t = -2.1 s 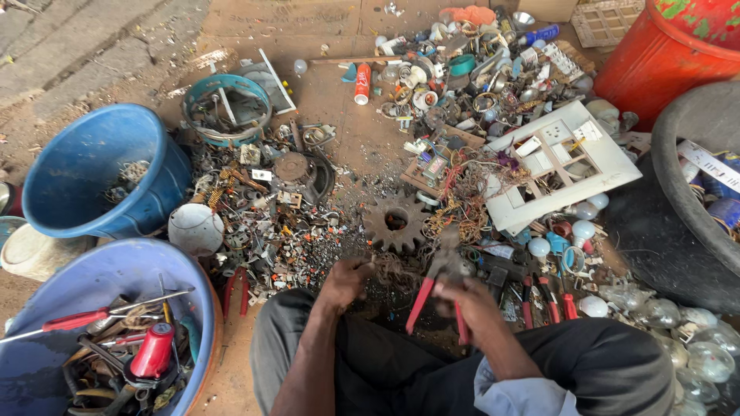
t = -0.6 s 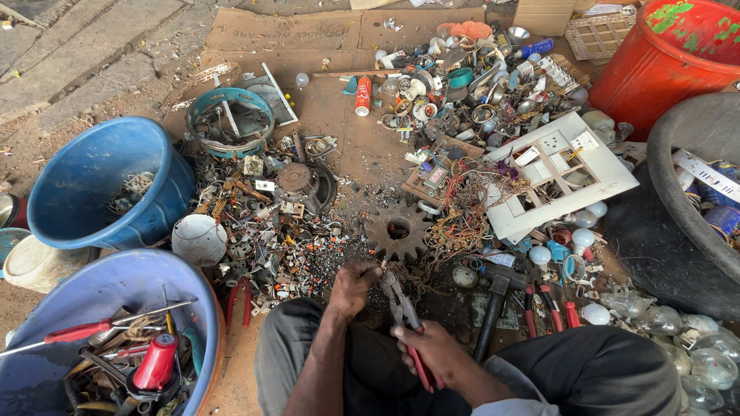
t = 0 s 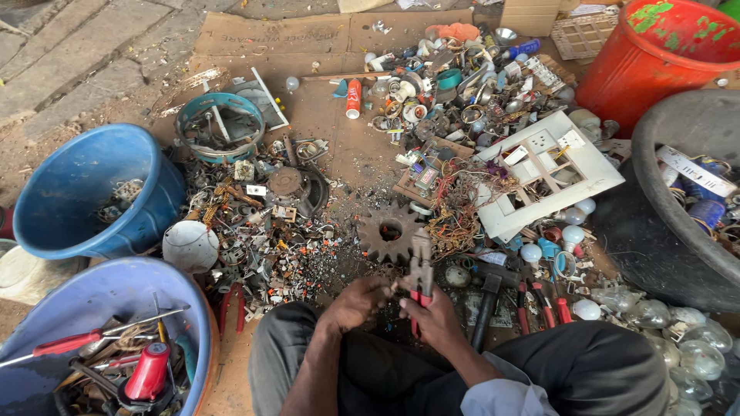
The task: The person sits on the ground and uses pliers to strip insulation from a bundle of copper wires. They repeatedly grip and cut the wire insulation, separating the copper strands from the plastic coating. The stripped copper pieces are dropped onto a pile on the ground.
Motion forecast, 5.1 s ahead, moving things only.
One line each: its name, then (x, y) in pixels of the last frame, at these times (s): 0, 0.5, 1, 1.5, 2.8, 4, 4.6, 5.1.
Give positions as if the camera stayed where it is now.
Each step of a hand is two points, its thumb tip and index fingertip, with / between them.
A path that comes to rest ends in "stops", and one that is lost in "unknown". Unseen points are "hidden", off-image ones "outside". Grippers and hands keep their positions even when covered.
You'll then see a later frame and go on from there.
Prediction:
red-handled pliers: (421, 277) (446, 264) (468, 267) (485, 270) (466, 271) (423, 339) stops
tangled bundle of copper wires: (395, 287) (392, 284) (405, 277) (376, 257) (372, 268) (392, 276) (408, 279) (405, 284)
left hand: (386, 289)/(388, 297) (356, 266)/(359, 267) (390, 288)/(367, 283) (320, 264)/(315, 273) (314, 246)/(318, 252) (375, 261)/(371, 262) (403, 281)/(404, 282) (402, 276)/(404, 276)
right hand: (405, 304)/(407, 282) (427, 289)/(433, 278) (460, 275)/(461, 269) (479, 271)/(483, 266) (458, 281)/(466, 269) (409, 294)/(410, 277) (420, 280)/(418, 264) (425, 278)/(417, 273)

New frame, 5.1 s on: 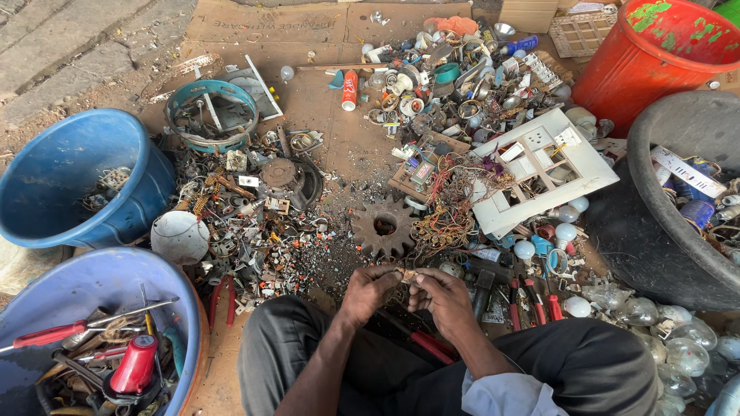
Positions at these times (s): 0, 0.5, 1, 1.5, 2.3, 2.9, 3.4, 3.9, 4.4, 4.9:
tangled bundle of copper wires: (400, 283) (401, 283) (401, 285) (398, 280) (389, 282) (375, 274) (379, 276) (390, 280) (390, 286) (390, 288)
left hand: (398, 275)/(399, 274) (400, 277)/(402, 288) (403, 281)/(404, 282) (389, 266)/(397, 274) (368, 257)/(374, 264) (346, 245)/(347, 241) (351, 246)/(355, 241) (365, 258)/(370, 259) (386, 263)/(392, 263) (386, 261)/(388, 270)
right hand: (420, 277)/(412, 271) (408, 284)/(411, 274) (410, 283)/(413, 277) (421, 280)/(417, 280) (427, 278)/(426, 269) (395, 303)/(388, 297) (417, 270)/(415, 264) (430, 250)/(428, 235) (405, 269)/(401, 261) (409, 275)/(402, 268)

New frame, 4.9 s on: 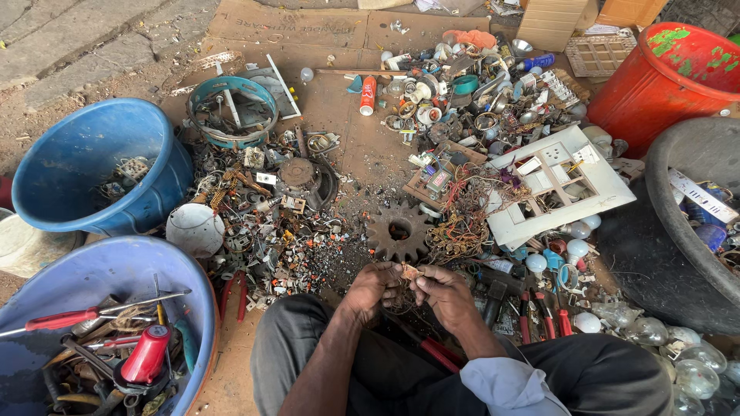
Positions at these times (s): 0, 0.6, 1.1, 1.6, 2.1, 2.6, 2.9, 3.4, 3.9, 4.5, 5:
tangled bundle of copper wires: (402, 291) (401, 291) (377, 270) (402, 280) (402, 280) (405, 281) (398, 283) hidden hidden (394, 285) (424, 288)
small beige plastic piece: hidden hidden hidden (457, 270) (441, 262) (447, 272) (425, 267) (314, 184) hidden hidden hidden
left hand: (401, 264)/(401, 274) (400, 271)/(405, 277) (361, 241)/(366, 251) (377, 257)/(380, 269) (385, 257)/(389, 266) (385, 259)/(386, 273) (382, 276)/(379, 279) (399, 295)/(391, 286) (393, 301)/(390, 296) (340, 264)/(335, 269) (448, 283)/(452, 293)
right hand: (421, 280)/(415, 272) (419, 276)/(415, 267) (418, 284)/(414, 282) (471, 257)/(461, 255) (446, 267)/(455, 244) (455, 275)/(461, 256) (432, 268)/(432, 256) (319, 188)/(321, 177) (307, 197)/(307, 179) (500, 281)/(499, 272) (465, 291)/(445, 294)

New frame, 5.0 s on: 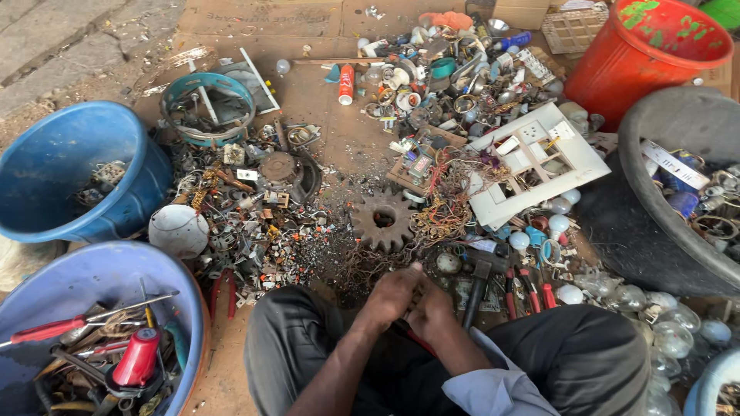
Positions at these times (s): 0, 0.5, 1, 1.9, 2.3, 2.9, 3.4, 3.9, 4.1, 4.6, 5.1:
red-handled pliers: (414, 337) (414, 337) (414, 337) (414, 337) (414, 337) (394, 316) (396, 306) (386, 310) (386, 308) (393, 307) (399, 308)
left hand: (407, 264)/(413, 273) (378, 252)/(379, 255) (401, 261)/(396, 263) (392, 287)/(390, 282) (398, 279)/(402, 273) (364, 257)/(367, 249) (356, 247)/(358, 239) (362, 251)/(367, 244) (363, 252)/(369, 244) (366, 254)/(373, 247) (367, 256)/(374, 250)
right hand: (426, 270)/(408, 275) (588, 315)/(560, 290) (684, 384)/(698, 380) (399, 290)/(396, 287) (404, 287)/(403, 263) (404, 335)/(412, 333) (402, 333)/(389, 313) (397, 335)/(385, 319) (398, 333)/(385, 317) (403, 334)/(391, 319) (390, 320)/(396, 316)

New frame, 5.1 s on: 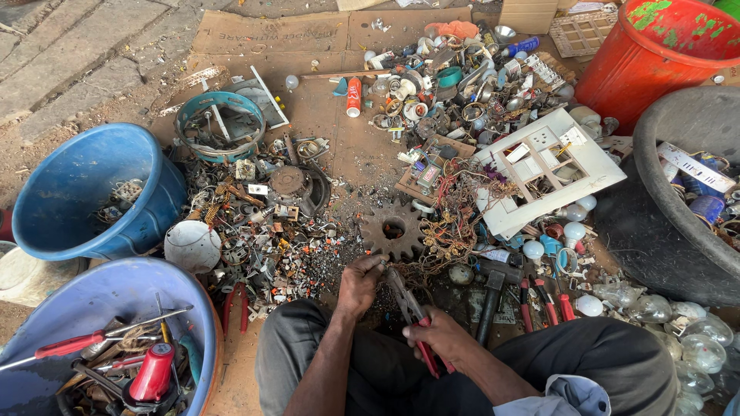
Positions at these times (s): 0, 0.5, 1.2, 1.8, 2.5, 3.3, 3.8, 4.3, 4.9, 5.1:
red-handled pliers: (415, 320) (405, 305) (422, 330) (422, 330) (422, 330) (422, 330) (422, 330) (422, 330) (422, 330) (412, 323)
tangled bundle of copper wires: (409, 275) (410, 275) (410, 279) (419, 275) (417, 257) (405, 264) (390, 257) (391, 266) (381, 269) (384, 268)
left hand: (381, 266)/(388, 260) (372, 261)/(379, 257) (392, 292)/(398, 290) (409, 293)/(410, 270) (387, 272)/(392, 266) (383, 268)/(389, 269) (329, 255)/(328, 252) (349, 256)/(346, 249) (399, 272)/(404, 272) (395, 263)/(399, 267)
right hand: (405, 332)/(411, 328) (403, 330)/(412, 336) (418, 293)/(417, 283) (438, 304)/(430, 296) (686, 381)/(690, 373) (415, 270)/(421, 265) (404, 292)/(404, 294) (412, 290)/(411, 275) (421, 314)/(426, 299) (421, 328)/(430, 313)

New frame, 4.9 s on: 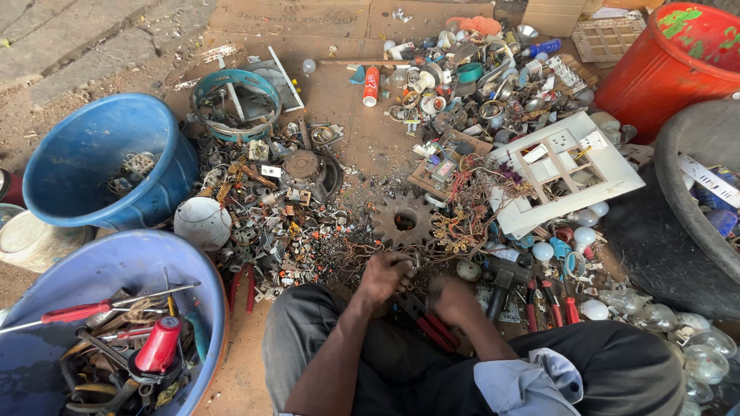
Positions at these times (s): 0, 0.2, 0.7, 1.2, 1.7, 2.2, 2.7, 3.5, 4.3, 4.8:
red-handled pliers: (424, 320) (416, 316) (434, 307) (433, 302) (421, 304) stops
tangled bundle of copper wires: (391, 260) (393, 259) (400, 263) (397, 269) (412, 263) (409, 265) (405, 268) (399, 269) stops
left hand: (409, 264)/(413, 264) (405, 255)/(409, 259) (386, 240)/(394, 241) (384, 240)/(391, 236) (397, 249)/(401, 244) (396, 255)/(404, 248) (397, 253)/(400, 255) (383, 240)/(387, 234) (388, 247)/(396, 243) (388, 246)/(395, 243)
right hand: (426, 307)/(431, 292) (425, 321)/(434, 307) (430, 330)/(451, 322) (448, 337)/(435, 306) (432, 334)/(419, 309) (433, 334)/(422, 308) (437, 338)/(426, 307) (435, 340)/(425, 314) stops

